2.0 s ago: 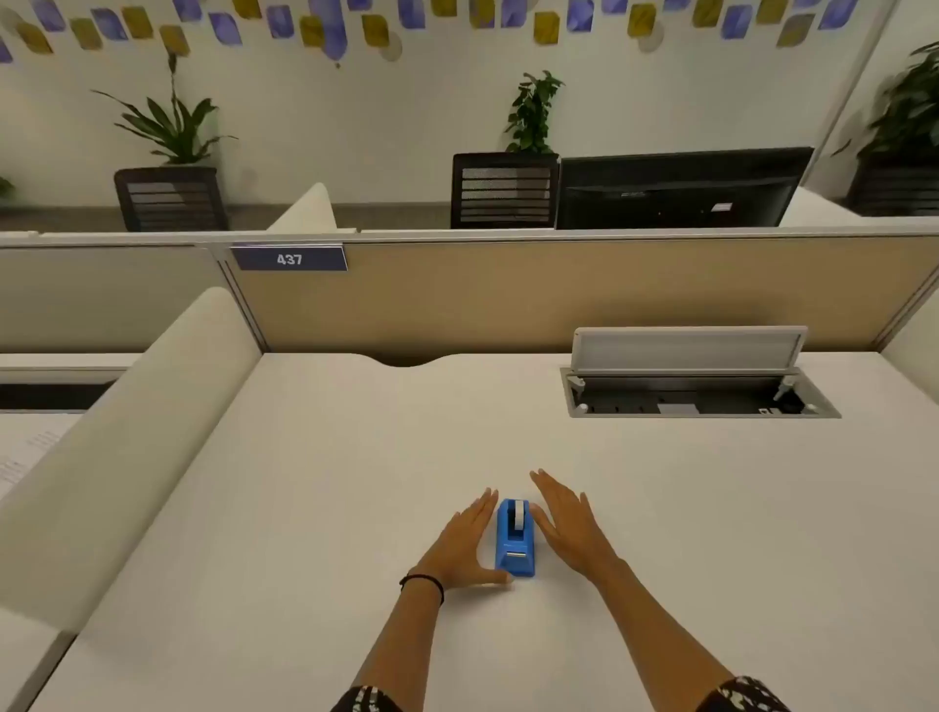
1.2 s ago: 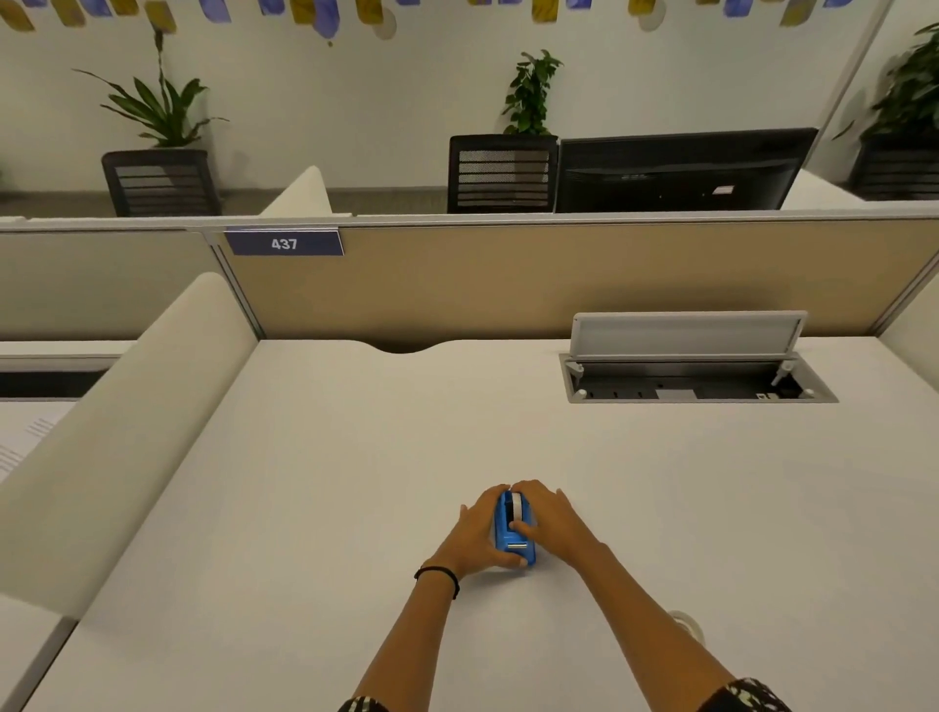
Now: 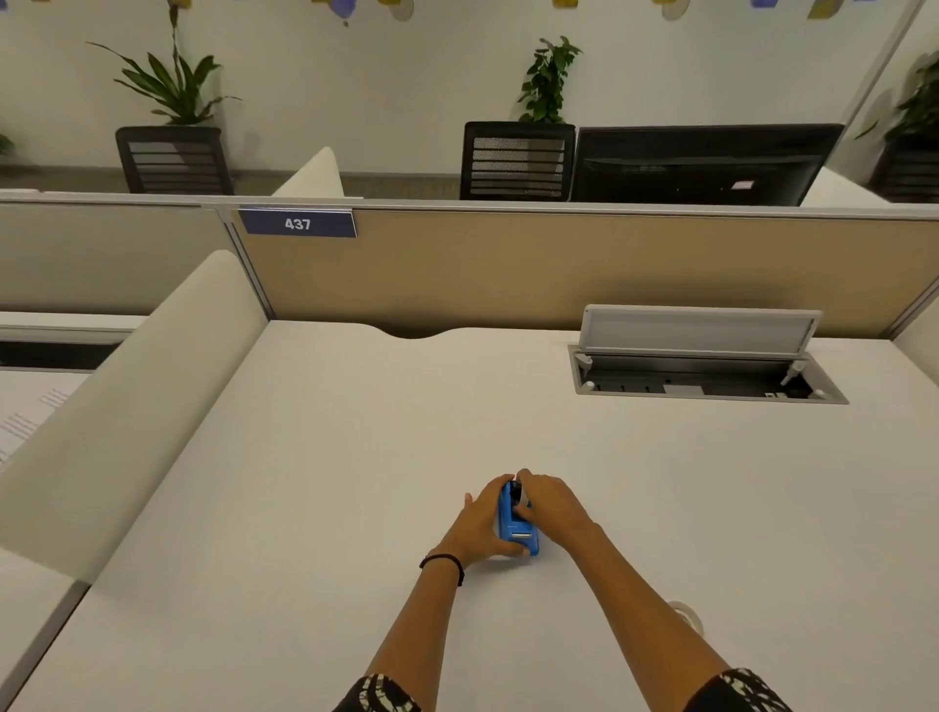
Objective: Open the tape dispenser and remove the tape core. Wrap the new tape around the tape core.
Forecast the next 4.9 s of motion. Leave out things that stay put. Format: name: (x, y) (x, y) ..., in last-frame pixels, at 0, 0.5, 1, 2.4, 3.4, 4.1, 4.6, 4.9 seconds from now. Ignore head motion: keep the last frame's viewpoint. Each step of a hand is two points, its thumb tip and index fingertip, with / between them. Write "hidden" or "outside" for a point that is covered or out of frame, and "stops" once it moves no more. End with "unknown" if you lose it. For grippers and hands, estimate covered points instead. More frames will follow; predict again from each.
black tape core: (516, 492) (532, 494) (553, 535) (573, 591) (568, 581) (564, 572) (576, 573) (576, 574)
thin white tape roll: (521, 489) (537, 496) (555, 534) (566, 588) (560, 578) (562, 568) (584, 575) (584, 574)
left hand: (531, 548)/(512, 478) (533, 552)/(511, 472) (538, 521)/(547, 505) (558, 580)/(554, 563) (558, 566)/(556, 553) (554, 561)/(563, 553) (571, 569)/(573, 558) (571, 570)/(574, 560)
right hand: (518, 500)/(522, 488) (522, 510)/(524, 491) (540, 550)/(534, 511) (565, 594)/(571, 563) (566, 576)/(563, 557) (564, 558)/(572, 547) (586, 557)/(577, 547) (586, 562)/(579, 554)

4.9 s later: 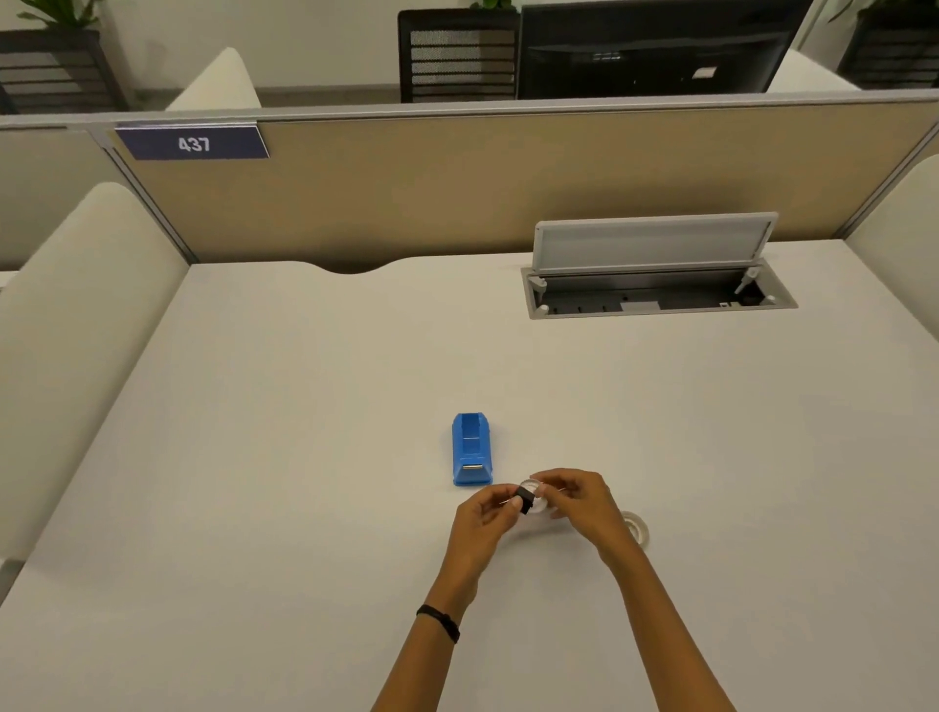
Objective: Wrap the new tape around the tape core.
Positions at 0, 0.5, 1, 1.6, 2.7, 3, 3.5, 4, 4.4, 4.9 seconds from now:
black tape core: (525, 499) (521, 508) (521, 507) (531, 524) (537, 532) (535, 524) (524, 507) (519, 507) (514, 496) (511, 498)
thin white tape roll: (534, 498) (593, 411) stops
thick cream tape roll: (632, 530) (632, 530) (632, 530) (629, 535) (564, 522) (552, 521) (535, 511) (520, 506) (509, 496) (512, 498)
left hand: (520, 495)/(524, 485) (516, 507)/(522, 498) (516, 502)/(518, 491) (526, 518)/(532, 505) (529, 523)/(535, 515) (526, 515)/(531, 504) (518, 505)/(517, 489) (504, 496)/(515, 503) (504, 492)/(507, 488) (503, 488)/(511, 488)
right hand: (537, 486)/(530, 478) (603, 415)/(602, 410) (628, 419)/(621, 411) (632, 546)/(617, 497) (557, 528)/(555, 495) (548, 523)/(545, 494) (525, 524)/(535, 479) (509, 524)/(513, 481) (501, 512)/(509, 472) (512, 478)/(506, 478)

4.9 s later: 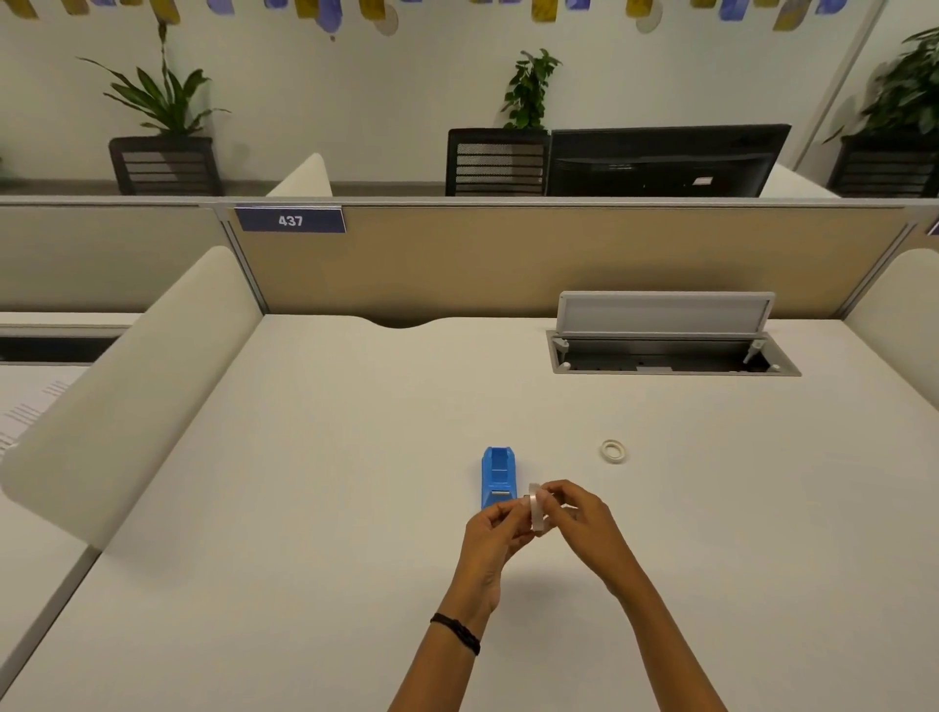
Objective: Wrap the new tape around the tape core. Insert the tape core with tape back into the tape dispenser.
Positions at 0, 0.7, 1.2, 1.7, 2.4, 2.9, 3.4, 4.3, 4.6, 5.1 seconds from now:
black tape core: (536, 506) (532, 508) (528, 505) (528, 508) (513, 466) (505, 441) (491, 454) stops
thick cream tape roll: (537, 508) (530, 508) (535, 504) (536, 506) (517, 500) (501, 437) (495, 447) stops
left hand: (529, 497)/(536, 500) (518, 497)/(524, 500) (524, 499)/(527, 495) (525, 498)/(527, 499) (508, 500)/(514, 502) (495, 481)/(477, 447) (513, 483)/(494, 440) (510, 494)/(493, 444) stops
right hand: (538, 489)/(532, 491) (523, 520)/(523, 480) (530, 501)/(531, 478) (532, 505)/(531, 486) (509, 509)/(514, 483) (497, 458)/(496, 425) (495, 466)/(487, 437) (498, 473)/(490, 446) stops

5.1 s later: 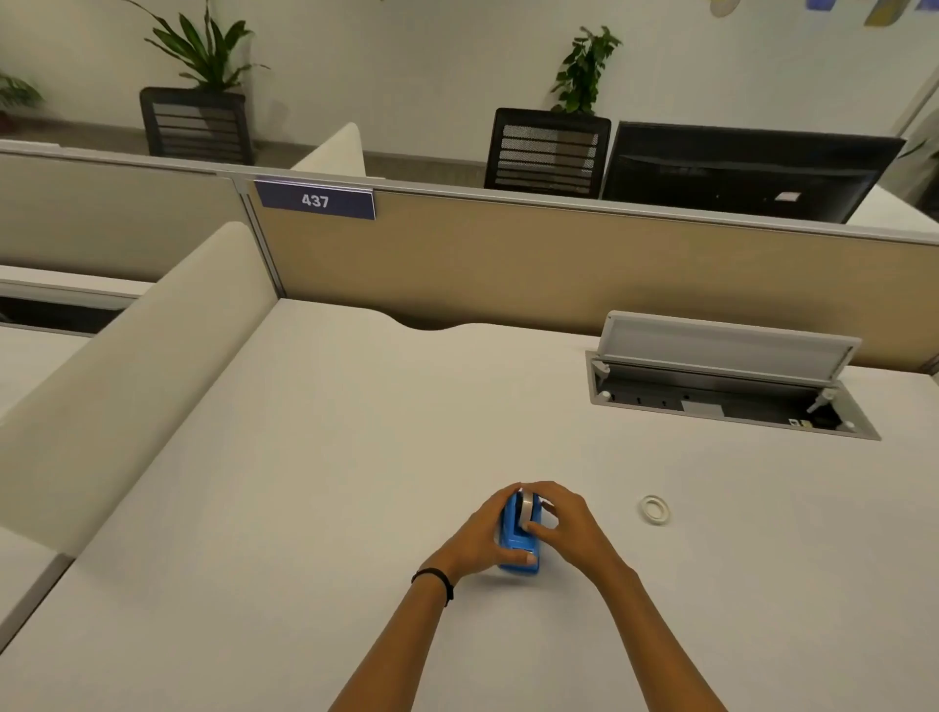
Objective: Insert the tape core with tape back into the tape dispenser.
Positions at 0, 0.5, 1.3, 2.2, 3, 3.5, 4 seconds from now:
left hand: (534, 553)/(519, 486) (537, 553)/(516, 484) (536, 554)/(517, 486) (539, 552)/(519, 485) (551, 551)/(522, 484) (548, 549)/(521, 485) (544, 535)/(523, 486)
right hand: (523, 521)/(521, 487) (526, 496)/(524, 490) (526, 510)/(523, 509) (517, 515)/(523, 514) (524, 497)/(518, 506) (526, 504)/(519, 503) (507, 515)/(509, 492)

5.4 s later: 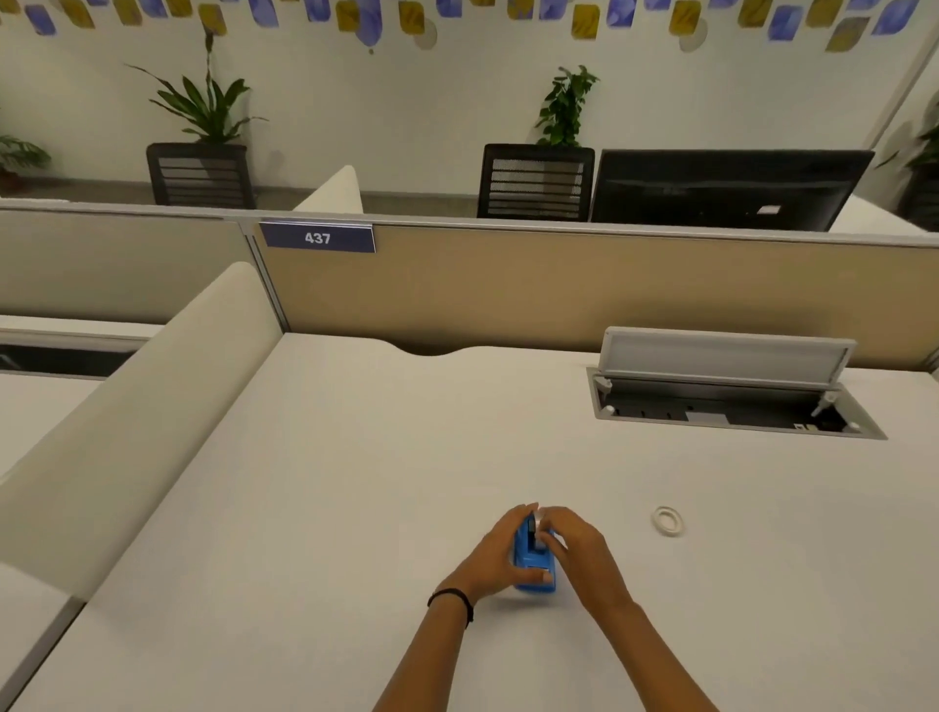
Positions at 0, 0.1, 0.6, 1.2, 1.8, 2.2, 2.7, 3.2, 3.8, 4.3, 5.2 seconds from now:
right hand: (543, 530)/(535, 528) (541, 520)/(533, 513) (544, 518)/(537, 515) (542, 517)/(537, 508) (542, 509)/(536, 513) (539, 510)/(540, 510) (542, 506)/(543, 514) (540, 511)/(543, 514) (538, 507)/(544, 507) (539, 528)/(540, 522) (550, 533)/(549, 532)

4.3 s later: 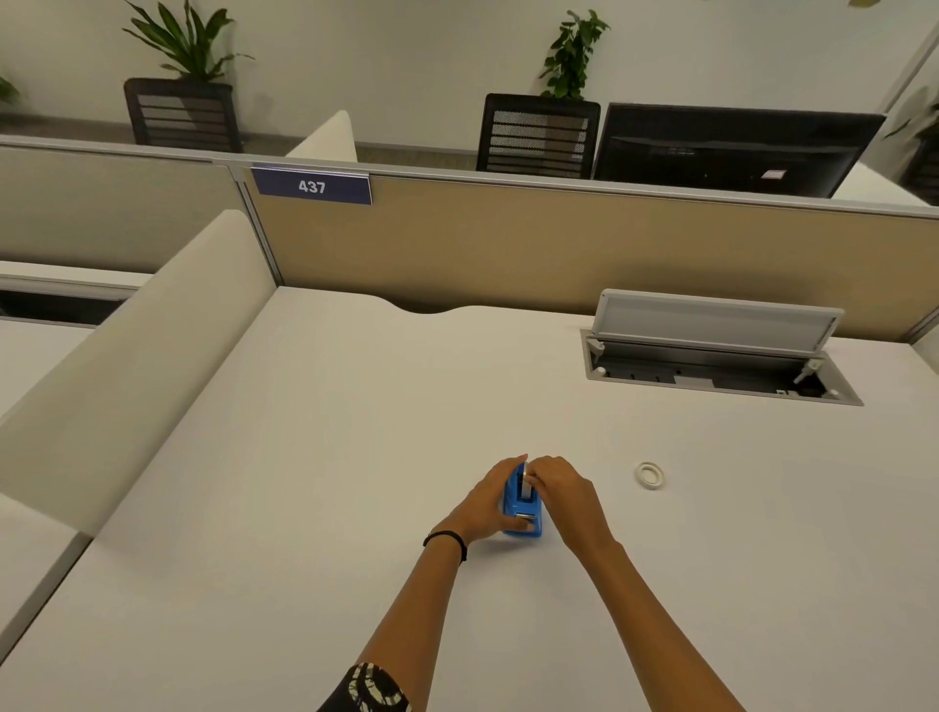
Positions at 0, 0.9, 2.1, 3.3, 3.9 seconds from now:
right hand: (528, 486)/(529, 480) (538, 490)/(537, 489) (526, 538)/(526, 526) (526, 525)/(527, 512) (524, 530)/(526, 519)

